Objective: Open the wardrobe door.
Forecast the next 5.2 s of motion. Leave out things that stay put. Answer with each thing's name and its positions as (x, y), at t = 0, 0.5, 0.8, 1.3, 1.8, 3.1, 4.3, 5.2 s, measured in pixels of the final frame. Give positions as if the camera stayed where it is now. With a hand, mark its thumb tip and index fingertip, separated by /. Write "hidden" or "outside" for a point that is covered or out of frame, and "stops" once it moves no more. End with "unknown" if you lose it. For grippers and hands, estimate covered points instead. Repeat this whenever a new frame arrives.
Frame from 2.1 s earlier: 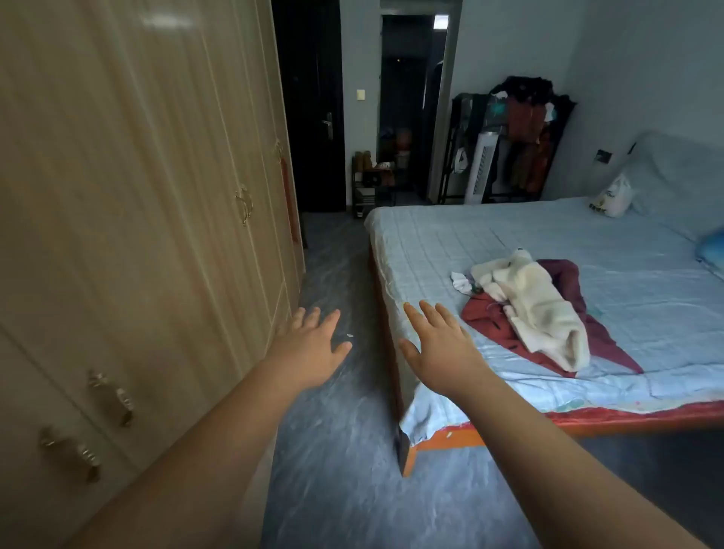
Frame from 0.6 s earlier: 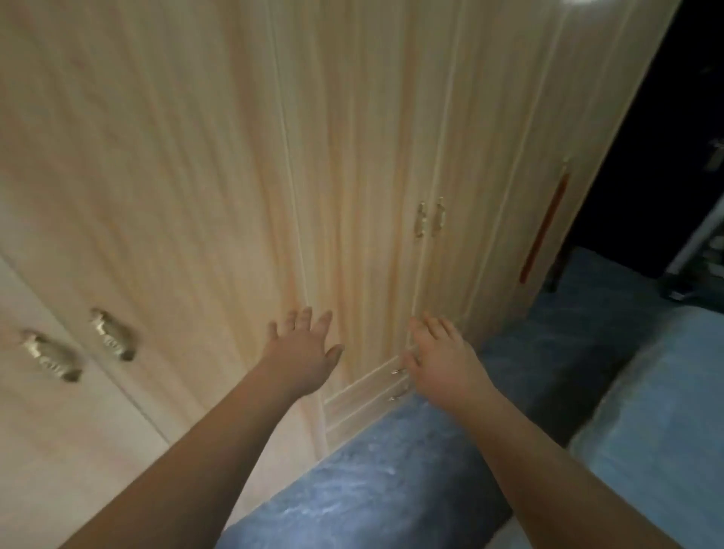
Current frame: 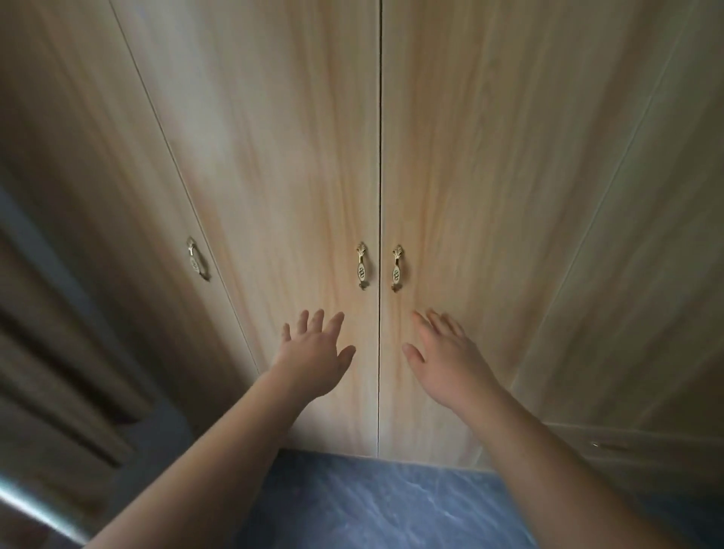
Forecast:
wooden wardrobe door: (492, 204) (473, 187) (480, 201) (574, 266) (722, 278) (506, 516) stops
wooden wardrobe door: (283, 204) (283, 204) (283, 204) (283, 204) (283, 204) (283, 202) outside outside
left hand: (352, 343)/(338, 308) (349, 292)/(347, 269) (352, 312)/(356, 289) (478, 448)/(497, 423) (657, 531)/(667, 473) (360, 281)/(361, 277) (85, 516)/(85, 446) outside
right hand: (406, 343)/(416, 310) (383, 266)/(391, 267) (391, 280)/(393, 278) (516, 418)/(519, 404) (717, 501)/outside (391, 302)/(399, 277) (89, 456)/(85, 398) unknown

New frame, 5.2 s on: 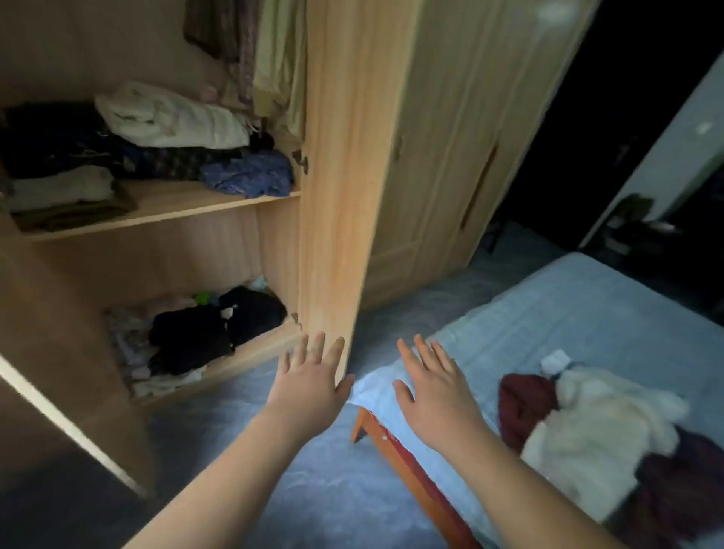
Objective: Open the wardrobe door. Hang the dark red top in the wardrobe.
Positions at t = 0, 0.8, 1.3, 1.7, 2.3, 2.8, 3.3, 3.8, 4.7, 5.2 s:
dark red top: (673, 498) (673, 498) (673, 498) (673, 498) (669, 511) (706, 515) outside outside outside outside
left hand: (351, 368)/(338, 330) (639, 412)/(639, 379) (664, 429)/(667, 406) (722, 490)/(721, 468) (668, 528)/(673, 516) (694, 526)/(700, 513) outside outside outside outside
right hand: (397, 378)/(402, 336) (687, 457)/(712, 438) (719, 477)/outside outside (663, 544)/outside outside outside outside outside outside

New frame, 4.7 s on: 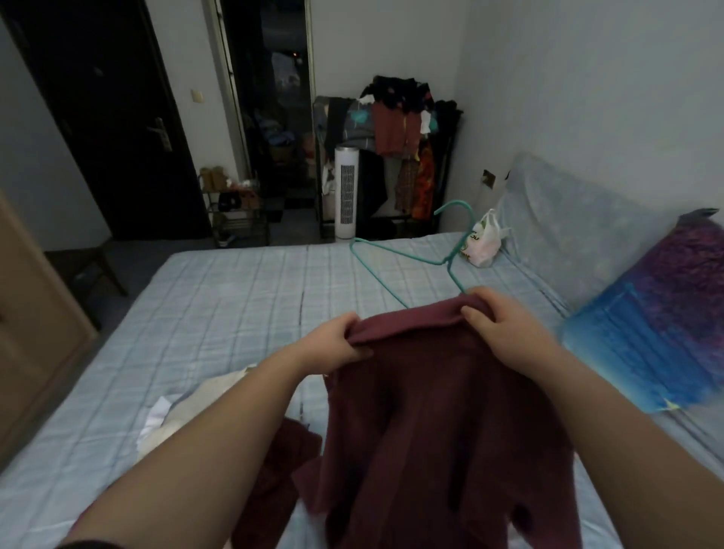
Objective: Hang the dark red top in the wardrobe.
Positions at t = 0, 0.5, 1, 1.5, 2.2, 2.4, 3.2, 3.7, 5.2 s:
dark red top: (436, 430) (372, 410) (365, 401) (369, 399) (329, 379) (315, 376) (299, 380) outside hidden
green clothes hanger: (430, 266) (372, 249) (356, 274) (352, 260) (306, 234) (309, 233) (233, 221) hidden hidden
left hand: (368, 354)/(364, 339) (267, 331)/(277, 318) (204, 282)/(226, 287) (289, 268)/(283, 259) (264, 267)/(270, 261) (263, 263)/(270, 254) (199, 268)/(198, 247) unknown
right hand: (460, 311)/(456, 304) (415, 284)/(414, 261) (394, 306)/(366, 295) (391, 300)/(366, 285) (380, 273)/(388, 238) (354, 280)/(362, 273) (307, 250)/(316, 246) unknown

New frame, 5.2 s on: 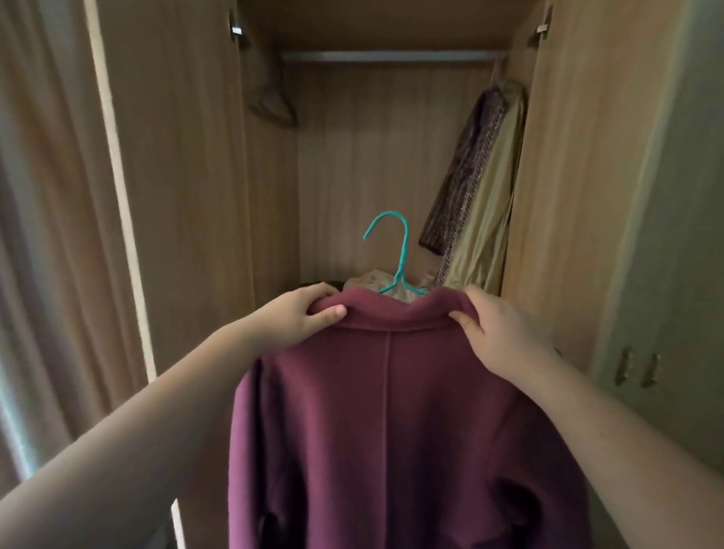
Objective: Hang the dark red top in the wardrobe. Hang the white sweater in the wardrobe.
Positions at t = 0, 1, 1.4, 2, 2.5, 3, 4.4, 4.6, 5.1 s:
dark red top: (402, 430) (429, 213) (446, 165) (456, 143) (447, 159) (425, 178) hidden hidden hidden
green clothes hanger: (399, 277) (425, 130) (440, 101) (451, 78) (434, 95) (424, 109) hidden hidden hidden
left hand: (345, 310)/(341, 305) (408, 166)/(410, 141) (435, 132)/(435, 110) (461, 107)/(462, 88) (449, 125)/(454, 105) (485, 179)/(499, 149) outside unknown
right hand: (450, 312)/(462, 310) (457, 146)/(468, 144) (470, 110)/(479, 110) (486, 77)/(494, 77) (476, 103)/(486, 83) (504, 184)/(521, 159) unknown

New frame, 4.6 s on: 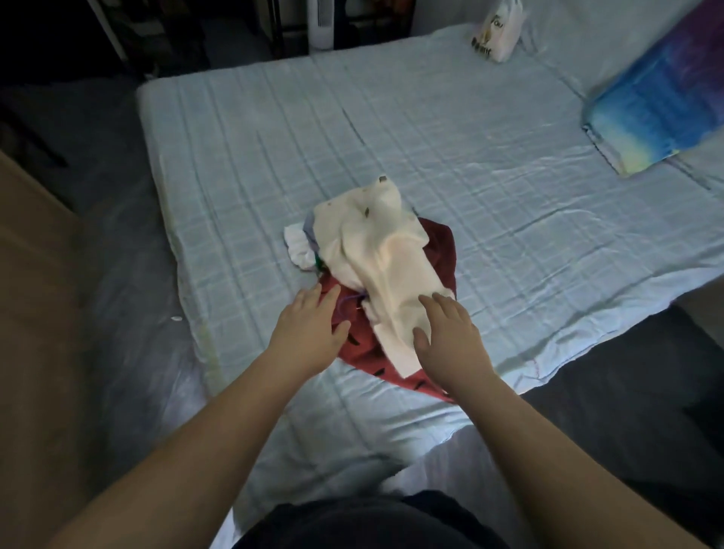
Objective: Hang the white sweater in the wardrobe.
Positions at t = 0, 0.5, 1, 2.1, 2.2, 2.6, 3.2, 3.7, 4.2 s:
white sweater: (379, 260) (379, 260) (388, 264) (407, 274) (405, 276) (434, 301) (502, 337) (454, 348) (427, 353)
purple clothes hanger: (351, 301) (351, 301) (354, 300) (357, 249) (356, 239) (342, 185) (446, 159) (403, 255) (375, 299)
left hand: (346, 320)/(332, 282) (352, 288)/(330, 272) (375, 305)/(367, 307) (386, 269)/(379, 266) (384, 262)/(375, 261) (378, 240)/(372, 245) (484, 216)/(465, 209) (452, 297)/(444, 289) (423, 328)/(396, 334)
right hand: (420, 331)/(425, 298) (407, 270)/(391, 247) (361, 268)/(350, 276) (392, 223)/(377, 221) (396, 219)/(379, 213) (434, 194)/(418, 156) (470, 224)/(445, 197) (435, 317)/(416, 299) (440, 264)/(442, 258)

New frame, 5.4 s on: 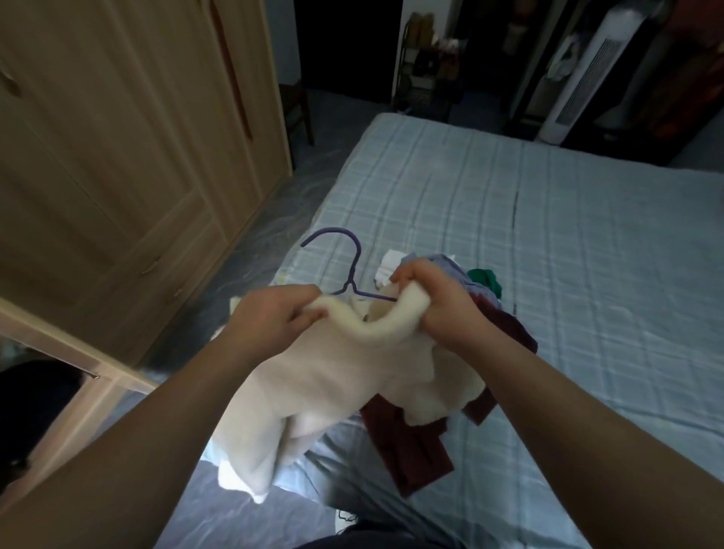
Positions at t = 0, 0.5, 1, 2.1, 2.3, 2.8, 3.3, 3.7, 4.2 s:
white sweater: (334, 379) (341, 361) (339, 340) (537, 211) (579, 213) (576, 229) (600, 236) (602, 271) (689, 280)
purple clothes hanger: (351, 283) (347, 274) (342, 232) outside outside outside outside outside outside
left hand: (320, 311)/(310, 307) (320, 300)/(304, 303) (321, 263)/(307, 260) (511, 31)/(457, 43) outside/(529, 9) (613, 65)/(585, 74) (656, 45)/(620, 50) (680, 97)/(662, 95) (673, 82)/(607, 79)
right hand: (411, 309)/(395, 287) (440, 302)/(439, 294) (442, 253)/(453, 266) outside outside outside outside outside outside

